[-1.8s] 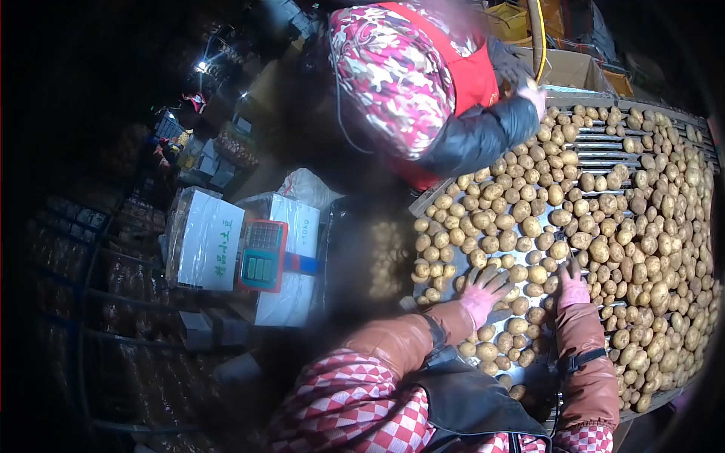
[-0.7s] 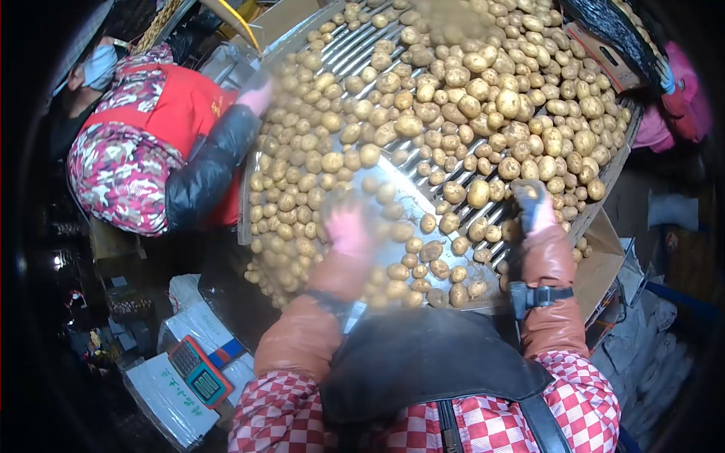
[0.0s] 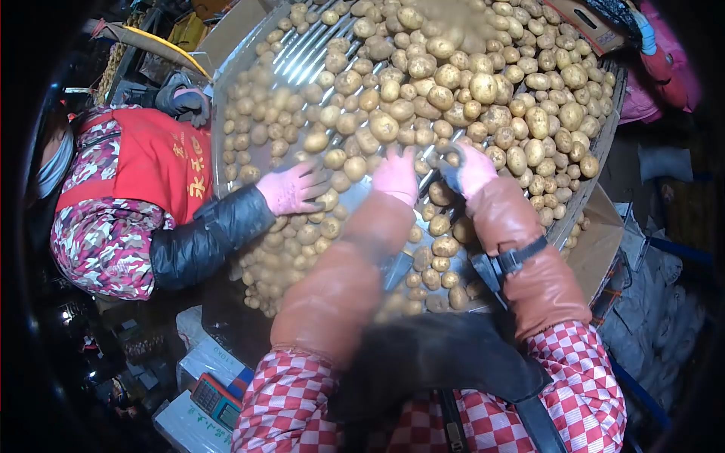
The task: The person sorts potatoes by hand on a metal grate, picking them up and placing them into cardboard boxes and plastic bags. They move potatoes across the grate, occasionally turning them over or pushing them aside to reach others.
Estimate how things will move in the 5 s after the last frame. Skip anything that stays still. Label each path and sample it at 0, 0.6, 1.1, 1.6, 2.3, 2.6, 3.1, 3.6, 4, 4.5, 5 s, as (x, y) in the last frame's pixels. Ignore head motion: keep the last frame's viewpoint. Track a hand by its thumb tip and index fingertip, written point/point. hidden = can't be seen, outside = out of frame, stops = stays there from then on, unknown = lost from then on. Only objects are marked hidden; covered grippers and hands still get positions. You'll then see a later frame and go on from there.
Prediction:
handful of small potatoes: hidden hidden hidden (462, 241) (481, 244) (490, 241) (495, 257) (551, 380) hidden hidden hidden
left hand: (405, 167)/(410, 150) (397, 177)/(418, 144) (412, 173)/(418, 162) (467, 236)/(449, 210) (454, 170)/(448, 163) (441, 216)/(436, 208) (517, 259)/(527, 239) (558, 352)/(567, 337) (427, 249)/(430, 216) (343, 307)/(333, 292) (347, 309)/(330, 288)
right hand: (437, 161)/(444, 154) (426, 176)/(434, 165) (461, 197)/(460, 186) (464, 245)/(447, 225) (512, 234)/(494, 224) (527, 232)/(503, 222) (534, 247)/(504, 234) (569, 382)/(562, 375) (569, 282)/(563, 271) (494, 209)/(493, 189) (442, 146)/(438, 133)

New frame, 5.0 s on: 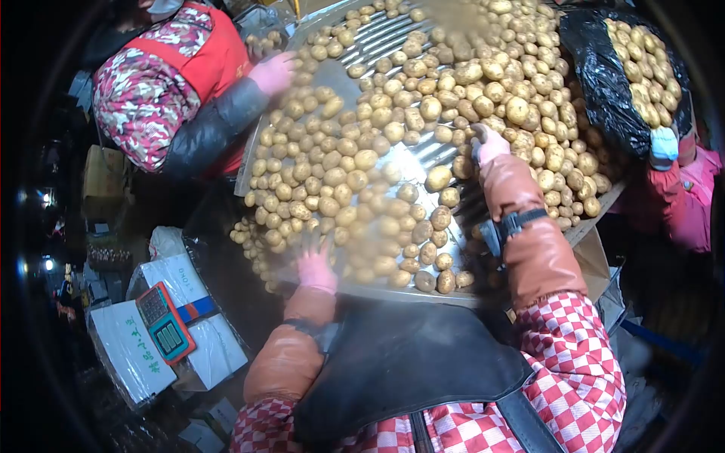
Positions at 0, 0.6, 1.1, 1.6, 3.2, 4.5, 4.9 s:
oval yellow potato: (438, 178) (438, 178) (438, 178) (438, 178) (580, 358) hidden hidden
left hand: (337, 259)/(331, 232) (358, 249)/(362, 228) (325, 222)/(319, 201) (362, 232)/(364, 213) (405, 239)/(415, 211) (423, 248)/(415, 198) (376, 237)/(376, 220)
right hand: (474, 140)/(472, 130) (429, 169)/(432, 156) (452, 205)/(458, 200) (479, 244)/(477, 247) (590, 358)/(584, 346) (533, 242)/(535, 230) (531, 191)/(543, 174)

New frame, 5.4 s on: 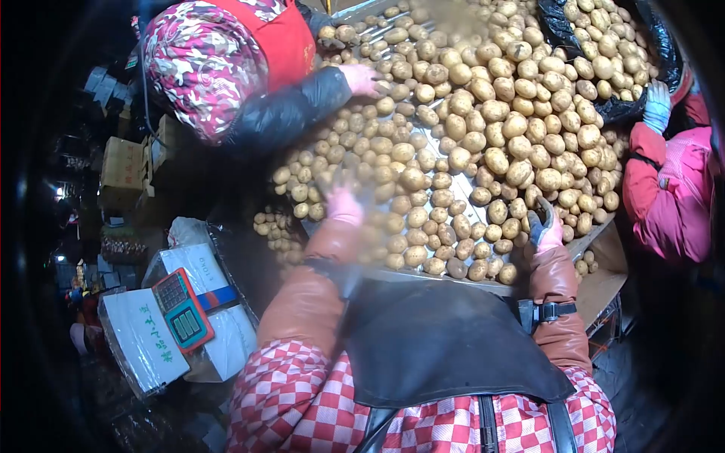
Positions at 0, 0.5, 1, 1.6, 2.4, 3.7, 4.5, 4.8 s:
round blemished potato: hidden hidden (536, 239) (552, 233) (545, 182) hidden hidden hidden
left hand: (358, 186)/(349, 166) (447, 190)/(448, 169) (509, 180)/(513, 168) (505, 178)/(500, 158) (533, 185)/(538, 168) (489, 238)/(495, 221) (361, 261)/(368, 233) (373, 254)/(379, 228)
right hand: (530, 213)/(538, 196) (495, 227)/(490, 216) (553, 220)/(537, 210) (559, 221)/(553, 209) (540, 186)/(552, 172) (613, 286)/(611, 272) (513, 153)/(518, 128) (498, 123)/(501, 115)

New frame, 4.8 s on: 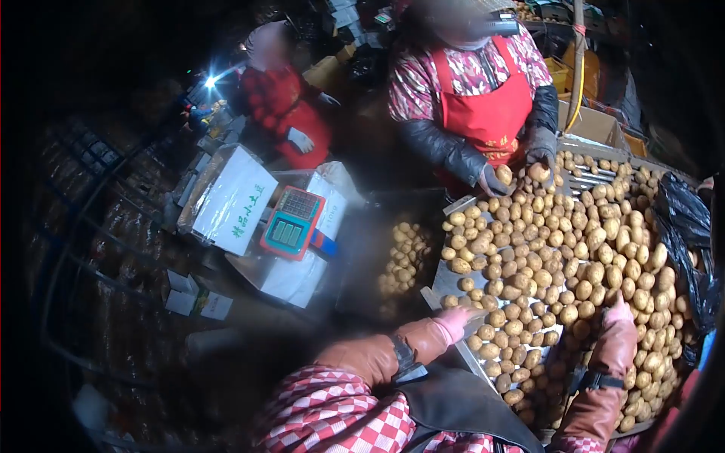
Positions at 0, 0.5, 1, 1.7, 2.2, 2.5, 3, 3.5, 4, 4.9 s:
large round potato: (612, 341) (604, 327) (547, 385) (535, 376) (545, 412) outside outside outside outside hidden
large pale potato: hidden hidden (559, 358) (545, 354) (566, 395) outside hidden hidden hidden hidden
left hand: (465, 324)/(486, 312) (481, 329)/(500, 320) (557, 365)/(571, 341) (546, 337)/(556, 339) (519, 307)/(524, 272) (515, 308)/(522, 274) (519, 307)/(522, 274) (519, 307)/(522, 274) (513, 299)/(513, 267) (543, 300)/(551, 287)
right hand: (613, 305)/(618, 302) (593, 348)/(608, 337) (579, 362)/(563, 351) (571, 360)/(562, 341) (568, 407)/(580, 387) outside/(565, 452) outside outside outside (620, 347)/(628, 341)

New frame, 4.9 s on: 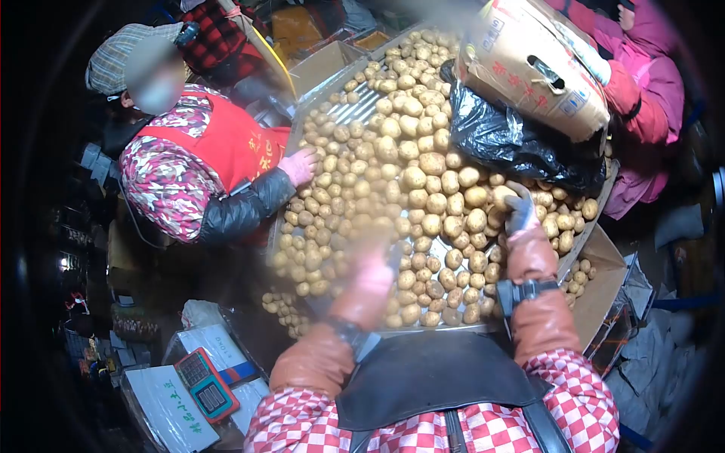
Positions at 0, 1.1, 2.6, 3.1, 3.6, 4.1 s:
bunch of three large potatoes: (504, 198) (492, 227) (503, 287) (522, 301) (581, 344) hidden
left hand: (396, 246)/(391, 230) (422, 190)/(421, 182) (479, 274)/(482, 263) (492, 292)/(496, 276) (428, 263)/(429, 244) (403, 246)/(401, 237)
right hand: (503, 196)/(505, 182) (494, 201)/(468, 204) (522, 266)/(499, 252) (548, 291)/(524, 274) (599, 353)/(593, 333) (611, 325)/(606, 311)

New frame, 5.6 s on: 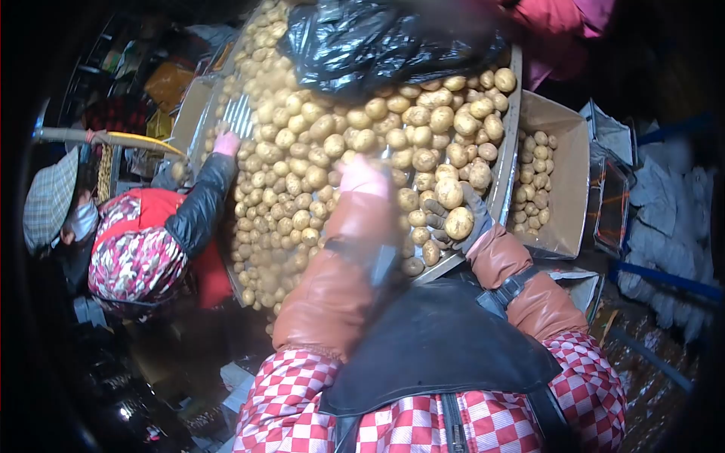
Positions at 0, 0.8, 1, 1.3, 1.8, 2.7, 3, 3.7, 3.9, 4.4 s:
bunch of four large potatoes: (453, 207) (463, 210) (473, 210) (520, 204) hidden hidden hidden hidden hidden hidden
round yellow potato: hidden hidden hidden hidden hidden (479, 190) (566, 198) (521, 207) hidden hidden
medium yellow potato: hidden hidden hidden hidden hidden hidden hidden (525, 184) (525, 179) (524, 167)
left hand: (383, 168)/(365, 160) (446, 233)/(438, 189) (408, 232)/(398, 199) (377, 243)/(366, 215) (366, 226)/(357, 214) (415, 217)/(409, 198) (416, 206)/(414, 189) (433, 225)/(434, 213) (449, 209)/(450, 189) (457, 189)/(449, 177)
right hand: (469, 182)/(432, 186) (489, 178)/(459, 177) (498, 182)/(470, 180) (549, 188)/(532, 183) (551, 199)/(532, 189) (494, 186)/(480, 175) (587, 188)/(570, 186) (519, 182)/(510, 178) (501, 176)/(507, 158) (512, 150)/(510, 143)

